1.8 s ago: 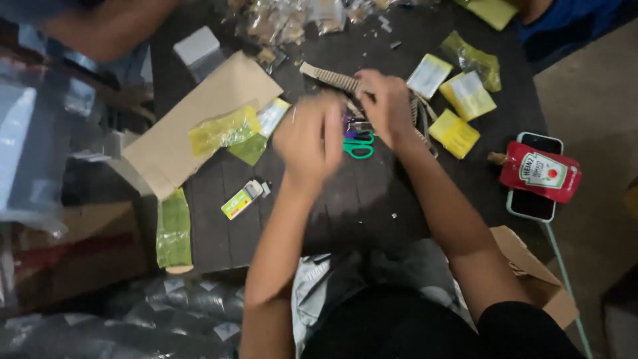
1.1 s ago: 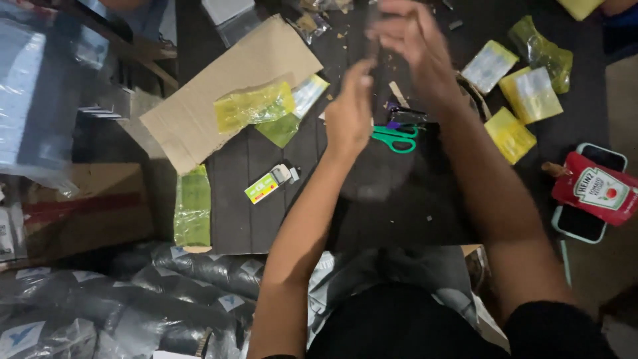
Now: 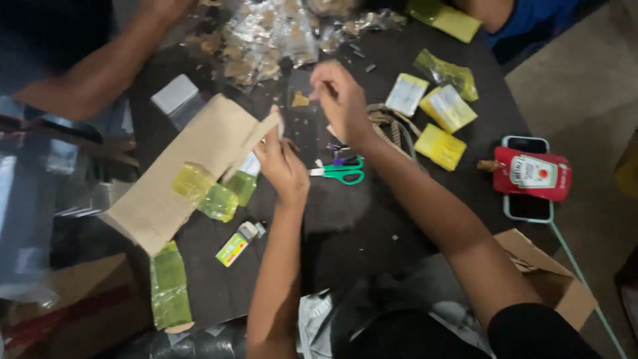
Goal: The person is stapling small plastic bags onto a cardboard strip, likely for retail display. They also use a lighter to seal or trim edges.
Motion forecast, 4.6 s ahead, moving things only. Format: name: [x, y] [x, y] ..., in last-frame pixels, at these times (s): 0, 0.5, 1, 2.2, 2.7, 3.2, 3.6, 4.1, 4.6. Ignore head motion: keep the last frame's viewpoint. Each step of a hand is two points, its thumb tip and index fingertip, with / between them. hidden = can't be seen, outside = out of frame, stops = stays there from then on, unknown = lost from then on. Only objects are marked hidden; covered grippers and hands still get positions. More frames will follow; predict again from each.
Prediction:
corrugated cardboard strip: [255, 139] [285, 90] [288, 107] [297, 122] [302, 124] [308, 124] [301, 128] [315, 119] [299, 91]
small clear bag with a tan piece: [300, 97] [335, 123] [333, 132] [327, 152] [326, 159] [326, 160] [318, 160] [327, 154] [324, 145]
left hand: [272, 138]/[268, 112] [299, 133]/[311, 105] [295, 134]/[305, 97] [297, 135]/[281, 101] [320, 139]/[288, 105] [318, 143]/[293, 107] [304, 133]/[283, 105] [317, 138]/[317, 117] [314, 135]/[307, 111]
right hand: [319, 84]/[316, 71] [337, 123]/[333, 109] [338, 125]/[334, 120] [324, 145]/[322, 137] [323, 148]/[323, 140] [326, 146]/[330, 135] [325, 149]/[326, 145] [325, 141]/[330, 138] [463, 196]/[469, 202]

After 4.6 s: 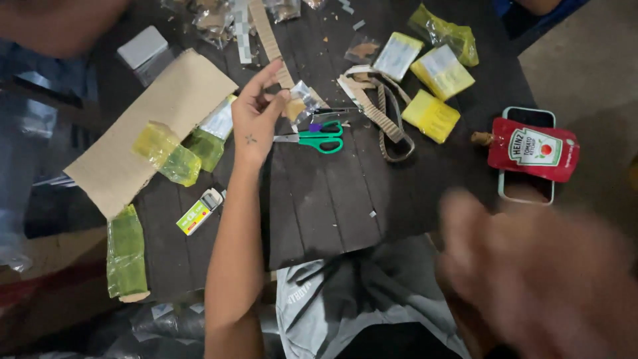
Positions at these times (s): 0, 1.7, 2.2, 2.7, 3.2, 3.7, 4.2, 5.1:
corrugated cardboard strip: [267, 38] [268, 43] [265, 35] [277, 38] [280, 48] [289, 60] [300, 65] [307, 67]
left hand: [285, 92]/[278, 64] [284, 92]/[277, 63] [279, 90]/[276, 57] [292, 86]/[292, 67] [288, 92]/[288, 65] [297, 92]/[264, 47] [297, 92]/[267, 51] [301, 95]/[308, 89]
right hand: [458, 179]/[463, 186] [603, 301]/[618, 338] [300, 94]/[297, 62] [309, 87]/[308, 86] [310, 86]/[314, 84] [309, 88]/[309, 78] [310, 89]/[310, 83] [315, 84]/[311, 81]

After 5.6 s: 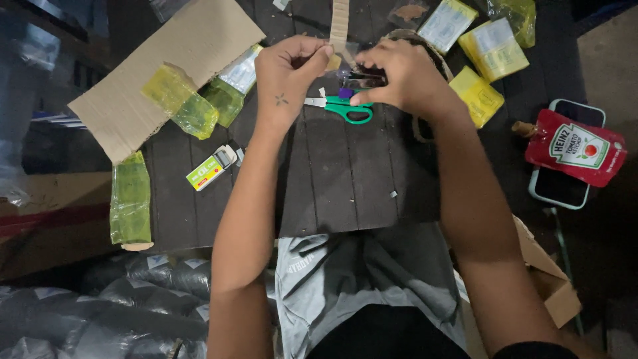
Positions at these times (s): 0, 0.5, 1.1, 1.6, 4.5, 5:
corrugated cardboard strip: [340, 22] [344, 24] [358, 21] [369, 18] outside [281, 0]
small clear bag with a tan piece: [335, 62] [338, 65] [349, 69] [350, 64] hidden hidden
purple and metal stapler: [361, 83] [388, 31] [370, 63] [361, 64] [344, 99] [344, 99]
heap of small filled clear bags: hidden hidden hidden hidden outside [303, 6]
left hand: [325, 48]/[332, 60] [329, 50]/[336, 59] [339, 56]/[345, 61] [343, 60]/[349, 67] [280, 52]/[287, 51] [280, 49]/[286, 49]
right hand: [353, 104]/[354, 57] [388, 44]/[379, 50] [357, 79]/[354, 55] [348, 83]/[360, 67] outside [280, 13]/outside

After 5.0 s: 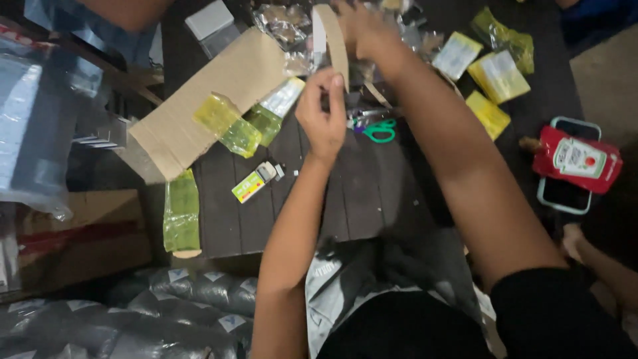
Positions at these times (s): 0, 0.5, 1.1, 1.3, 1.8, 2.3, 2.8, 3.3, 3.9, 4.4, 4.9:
corrugated cardboard strip: [336, 42] [326, 42] [327, 47] [335, 48] [347, 51] [351, 52] [355, 57] [359, 62] [367, 66] [364, 66] [362, 65]
small clear bag with a round brown piece: hidden hidden hidden hidden [402, 67] [416, 76] [404, 74] [381, 86] [385, 91] [389, 84] [377, 90]
heap of small filled clear bags: [344, 42] [383, 70] stops
left hand: [334, 80]/[336, 79] [324, 74]/[327, 64] [323, 75]/[322, 57] [329, 73]/[338, 57] [347, 79]/[352, 60] [348, 77]/[355, 60] [350, 78]/[355, 55] [371, 86]/[373, 70] [376, 89]/[382, 86] [372, 86]/[378, 67] [365, 82]/[369, 76]
right hand: [316, 46]/[328, 1] [393, 53]/[392, 33] [415, 52]/[413, 53] [426, 47]/[427, 48] [416, 52]/[410, 56] [407, 94]/[417, 72] [420, 53]/[429, 60] [399, 87]/[391, 78] [385, 82]/[387, 73] [396, 69]/[392, 65] [384, 77]/[383, 76]

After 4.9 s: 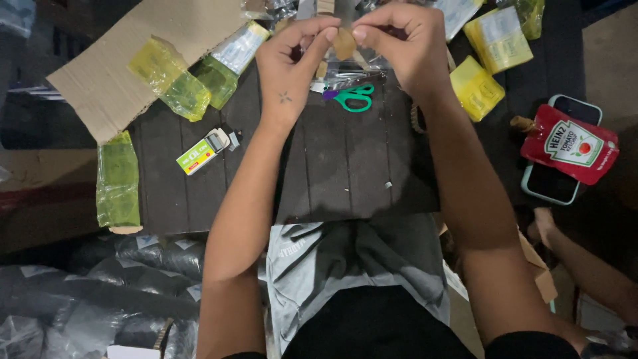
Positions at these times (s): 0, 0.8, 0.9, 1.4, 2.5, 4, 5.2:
corrugated cardboard strip: [325, 8] [343, 25] [348, 26] [355, 19] [351, 20] [350, 2] outside
small clear bag with a round brown piece: [344, 44] [361, 41] [359, 41] [352, 47] [343, 54] [348, 57] [348, 61]
left hand: [328, 32]/[335, 24] [339, 41]/[330, 3] [342, 44]/[336, 5] [342, 52]/[337, 4] [333, 41]/[338, 7] [342, 37]/[345, 27] [344, 36]/[342, 31]
right hand: [355, 29]/[354, 27] [370, 15]/[370, 22] [369, 17]/[375, 27] [362, 23]/[371, 20] [361, 26]/[368, 28] [355, 29]/[358, 32] [356, 30]/[357, 20]

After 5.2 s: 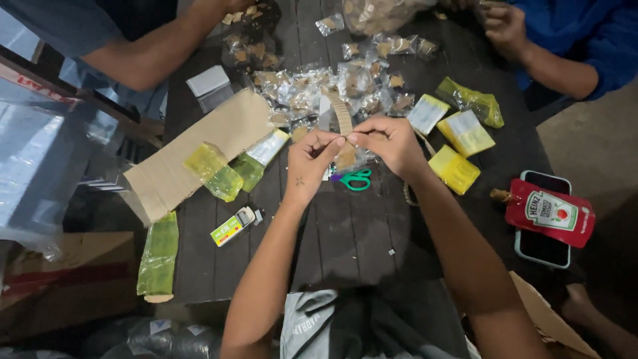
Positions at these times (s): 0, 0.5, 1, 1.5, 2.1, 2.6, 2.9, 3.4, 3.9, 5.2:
corrugated cardboard strip: [342, 114] [343, 113] [346, 111] [347, 111] [348, 111] [348, 111] [348, 110] [346, 113] [329, 107] [337, 111]
small clear bag with a round brown piece: [346, 157] [346, 153] [348, 151] [348, 150] [347, 150] [345, 150] [346, 150] [343, 152] [332, 145] [337, 149]
purple and metal stapler: [344, 174] [344, 174] [344, 174] [344, 174] [344, 174] [344, 174] [344, 174] [344, 174] [341, 171] [355, 127]
left hand: [342, 140]/[340, 137] [328, 132]/[340, 140] [346, 146]/[345, 132] [348, 147]/[343, 133] [341, 140]/[343, 129] [337, 142]/[340, 132] [338, 140]/[342, 130] [342, 141]/[343, 137] [329, 132]/[327, 130] [335, 136]/[333, 132]
right hand: [350, 137]/[350, 131] [352, 139]/[351, 132] [356, 135]/[356, 132] [357, 134]/[355, 131] [356, 135]/[355, 132] [354, 135]/[354, 132] [355, 135]/[355, 133] [352, 139]/[352, 134] [343, 170]/[352, 160] [362, 128]/[352, 128]

